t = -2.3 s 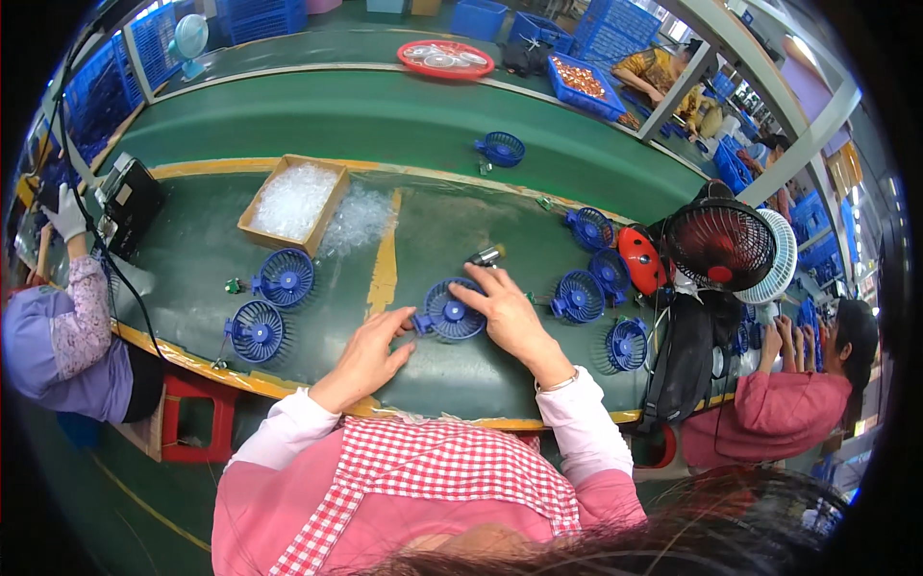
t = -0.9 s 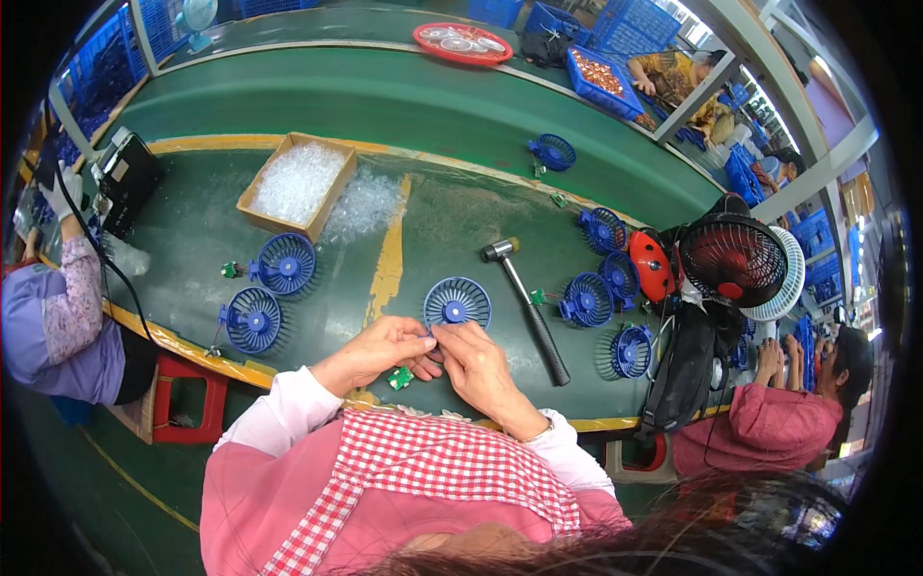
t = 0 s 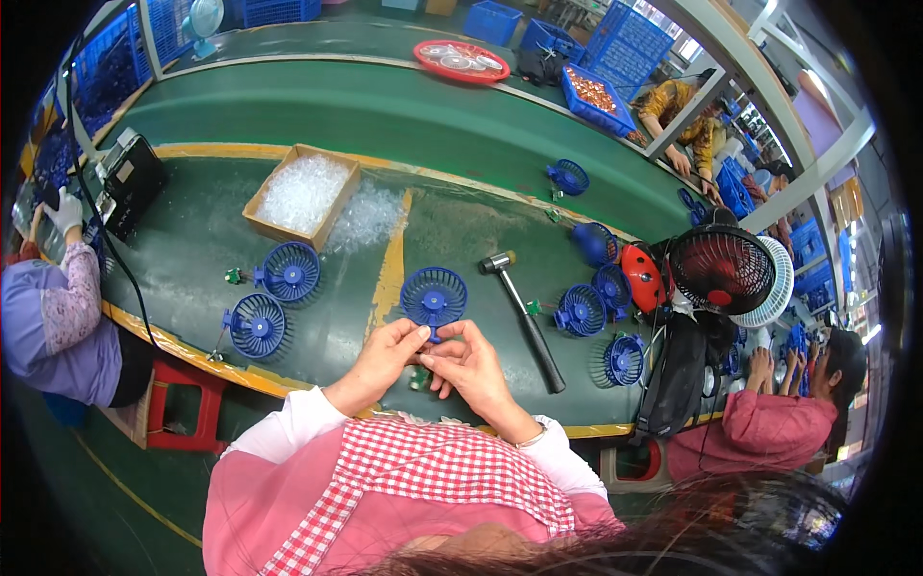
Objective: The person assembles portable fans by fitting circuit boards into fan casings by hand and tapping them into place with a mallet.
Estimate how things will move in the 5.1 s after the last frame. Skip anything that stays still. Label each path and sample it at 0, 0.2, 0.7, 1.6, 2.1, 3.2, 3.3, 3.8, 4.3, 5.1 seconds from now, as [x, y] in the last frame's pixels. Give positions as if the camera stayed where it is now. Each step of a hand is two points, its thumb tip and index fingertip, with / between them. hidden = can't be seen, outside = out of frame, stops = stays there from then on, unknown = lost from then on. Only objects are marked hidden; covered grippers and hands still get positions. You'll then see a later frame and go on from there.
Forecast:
blue fan casing with circuit board: [434, 298] [433, 301] [439, 320] [412, 367] [411, 367] [417, 371] [419, 381] stops
mallet with black handle: [526, 320] [526, 320] [526, 320] [526, 319] [520, 323] [516, 338] stops
left hand: [422, 329]/[428, 341] [423, 328]/[426, 340] [422, 337]/[415, 356] [435, 368]/[416, 337] [432, 367]/[417, 340] [431, 358]/[426, 343] [427, 352]/[427, 346] [423, 350]/[428, 345] [427, 349]/[431, 345] [358, 251]/[361, 247]
right hand: [425, 357]/[434, 337] [427, 354]/[436, 338] [429, 364]/[432, 357] [492, 321]/[490, 313] [510, 322]/[521, 316] [471, 358]/[478, 332] [458, 364]/[464, 348] [456, 369]/[464, 364] [453, 361]/[460, 358] [443, 358]/[440, 356]

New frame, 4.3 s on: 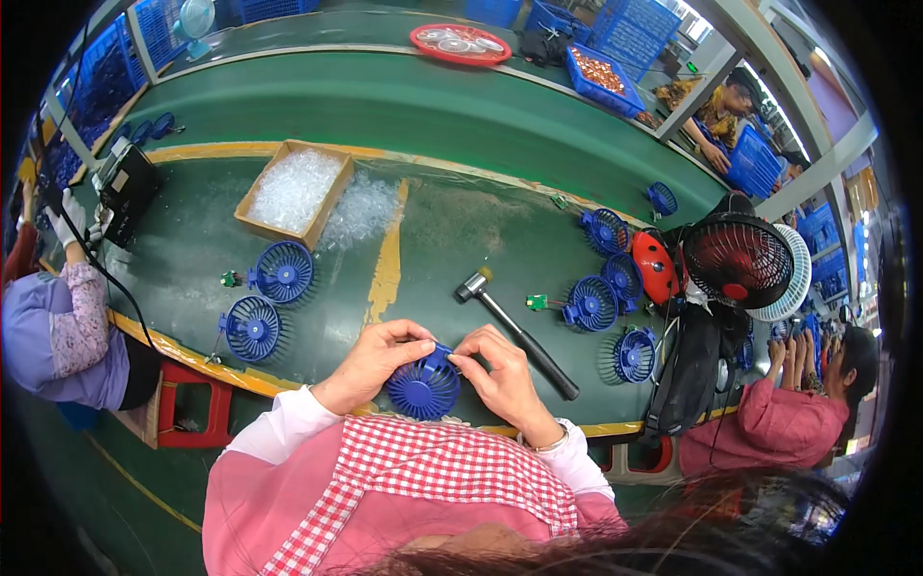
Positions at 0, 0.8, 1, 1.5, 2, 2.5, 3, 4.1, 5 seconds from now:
blue fan casing with circuit board: [424, 384] [423, 380] [423, 382] [424, 380] [408, 388] [406, 390] [409, 394] [554, 137] [614, 176]
blue fan casing with circuit board: [604, 232] [604, 232] [604, 232] [604, 232] [604, 232] [604, 232] [604, 232] [604, 232] [409, 329]
left hand: [425, 347]/[429, 342] [354, 245]/[358, 241] [354, 245]/[357, 240] [400, 311]/[401, 306] [419, 340]/[425, 329] [420, 345]/[425, 334] [422, 350]/[424, 340] [400, 309]/[405, 311] [381, 313]/[377, 300]
right hand: [453, 360]/[460, 356] [443, 355]/[441, 352] [443, 353]/[441, 351] [453, 348]/[447, 346] [434, 355]/[432, 353] [432, 355]/[434, 355] [435, 359]/[434, 359] [554, 170]/[567, 150] [421, 367]/[416, 360]

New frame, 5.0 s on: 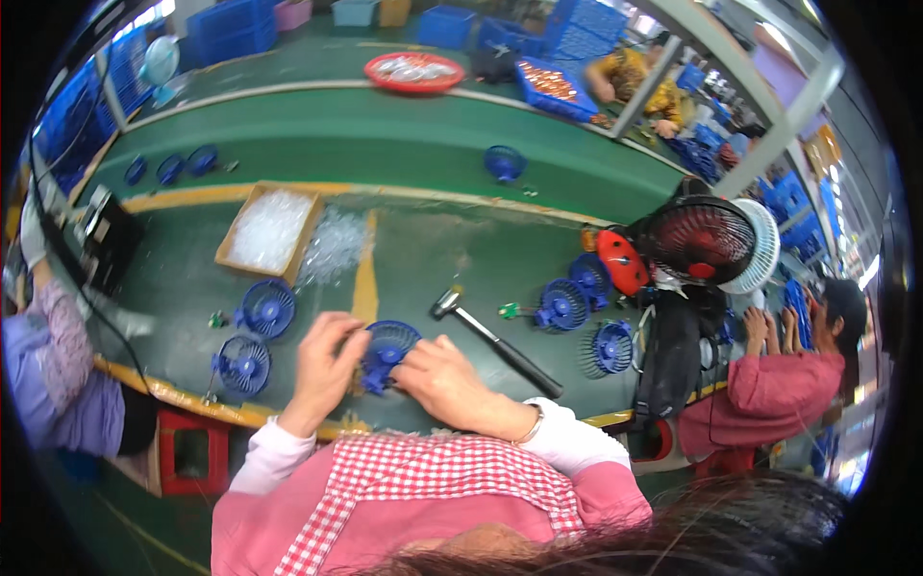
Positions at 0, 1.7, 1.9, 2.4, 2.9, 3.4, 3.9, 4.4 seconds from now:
blue fan casing with circuit board: [389, 350] [411, 344] [402, 396] [390, 379] [395, 387] [404, 398] [408, 400] [415, 403]
mallet with black handle: [498, 344] [498, 344] [498, 344] [490, 354] [475, 378] [493, 333] stops
left hand: [361, 338]/[357, 326] [401, 362]/[398, 384] [397, 353]/[381, 349] [411, 381]/[392, 349] [419, 381]/[398, 349] [404, 366]/[406, 362] [403, 361]/[406, 359] [329, 287]/[328, 289]
right hand: [406, 385]/[400, 378] [412, 382]/[418, 376] [420, 361]/[431, 366] [465, 350]/[470, 337] [456, 378]/[441, 355] [436, 376]/[437, 364] [426, 379]/[433, 362] [424, 377]/[422, 373]

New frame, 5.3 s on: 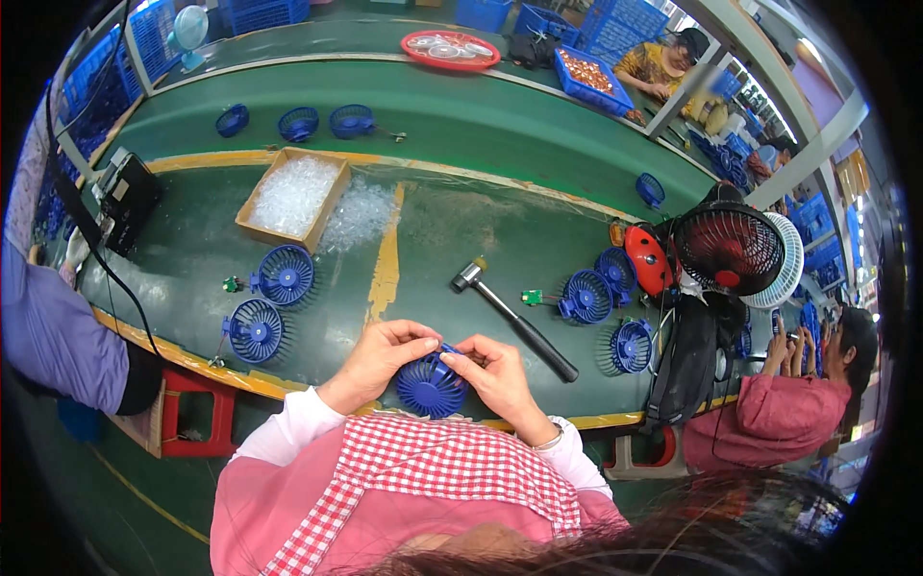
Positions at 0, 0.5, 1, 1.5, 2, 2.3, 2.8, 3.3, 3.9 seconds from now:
blue fan casing with circuit board: [431, 383] [428, 387] [454, 324] [513, 164] [513, 164] [527, 144] [611, 175] stops
left hand: [429, 343]/[436, 339] [433, 347]/[438, 342] [308, 263]/[320, 242] [300, 247]/[299, 236] [296, 253]/[294, 246] [302, 252]/[302, 245] [285, 226]/[280, 207] [316, 205]/[306, 191] [305, 178]/[299, 174]
right hand: [444, 359]/[445, 357] [444, 360]/[443, 360] [461, 300]/[468, 295] [464, 294]/[464, 277] [491, 219]/[494, 210] [515, 193]/[523, 169] [463, 258]/[461, 236] [459, 292]/[457, 272] [460, 303]/[459, 284]

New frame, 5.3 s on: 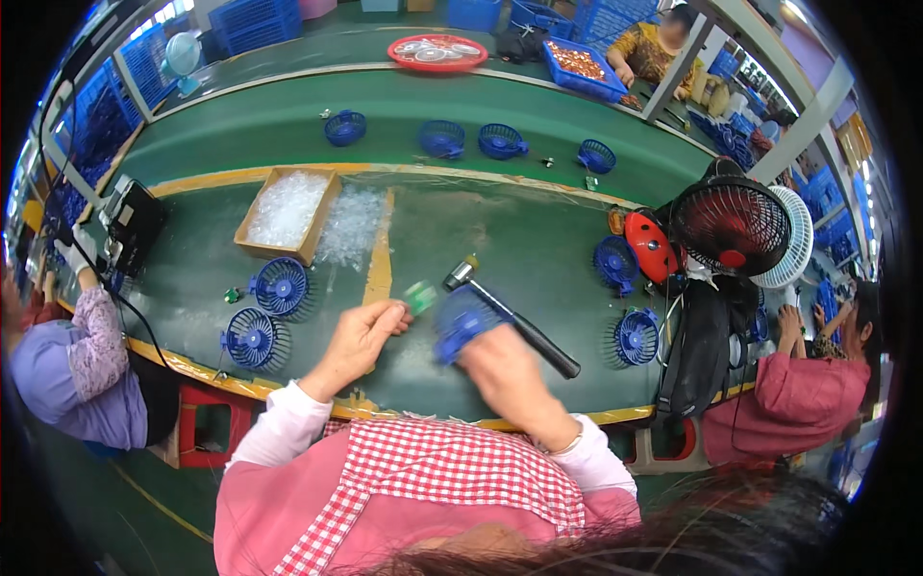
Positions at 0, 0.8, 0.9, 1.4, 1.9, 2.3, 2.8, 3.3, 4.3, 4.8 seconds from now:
blue fan casing with circuit board: [466, 321] [455, 308] [451, 309] [453, 314] [453, 315] [454, 314] [437, 290] [431, 319] [411, 364] [419, 364]
mallet with black handle: [515, 318] [515, 318] [515, 318] [515, 318] [515, 318] [515, 318] [515, 318] [515, 318] [511, 313] [490, 363]
left hand: [399, 313]/[406, 312] [422, 335]/[421, 331] [416, 323]/[414, 321] [420, 356]/[412, 355] [423, 353]/[436, 356] [427, 345]/[437, 356] [421, 328]/[438, 338] [420, 338]/[422, 357] [434, 368]/[420, 333] [443, 366]/[424, 331]
right hand: [467, 363]/[466, 353] [445, 327]/[440, 316] [442, 328]/[433, 317] [449, 322]/[442, 316] [448, 326]/[443, 316] [443, 358]/[436, 340] [428, 353]/[440, 334] [429, 365]/[437, 356] [488, 324]/[494, 297] [486, 364]/[483, 346]

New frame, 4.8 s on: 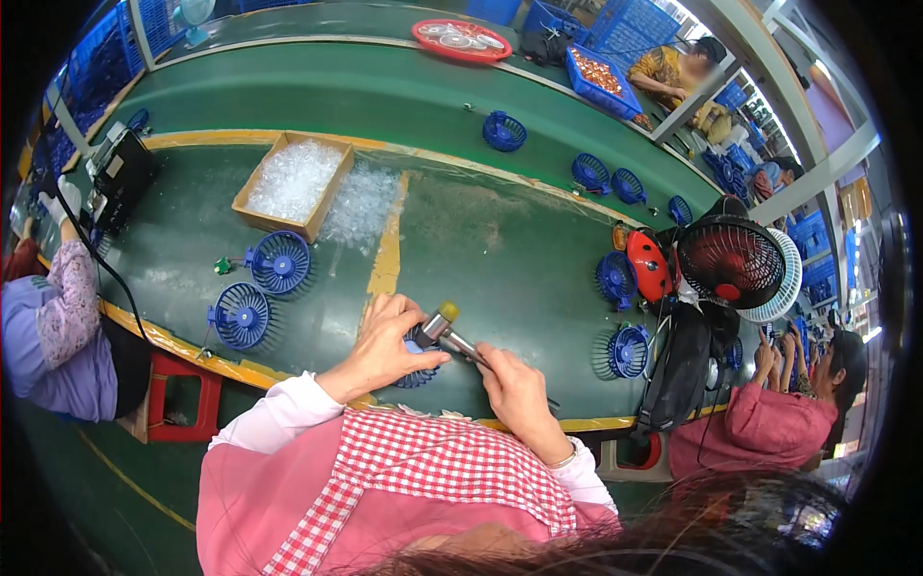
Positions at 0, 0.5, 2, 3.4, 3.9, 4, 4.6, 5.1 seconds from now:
blue fan casing with circuit board: [417, 359] [416, 360] [428, 381] [423, 368] [416, 371] [417, 372] [422, 383] [421, 384]
mallet with black handle: [493, 364] [505, 368] [517, 331] stops
left hand: [441, 362]/[423, 325] [441, 364]/[423, 328] [358, 264]/[358, 254] [416, 334]/[416, 327] [412, 331]/[414, 323] [410, 331]/[412, 323] [421, 342]/[422, 329] [424, 346]/[426, 333]
right hand: [485, 364]/[485, 346] [500, 370]/[488, 343] [448, 353]/[447, 357] [435, 332]/[436, 317] [438, 325]/[436, 315] [435, 330]/[437, 313] [434, 358]/[435, 357] [436, 354]/[439, 358]

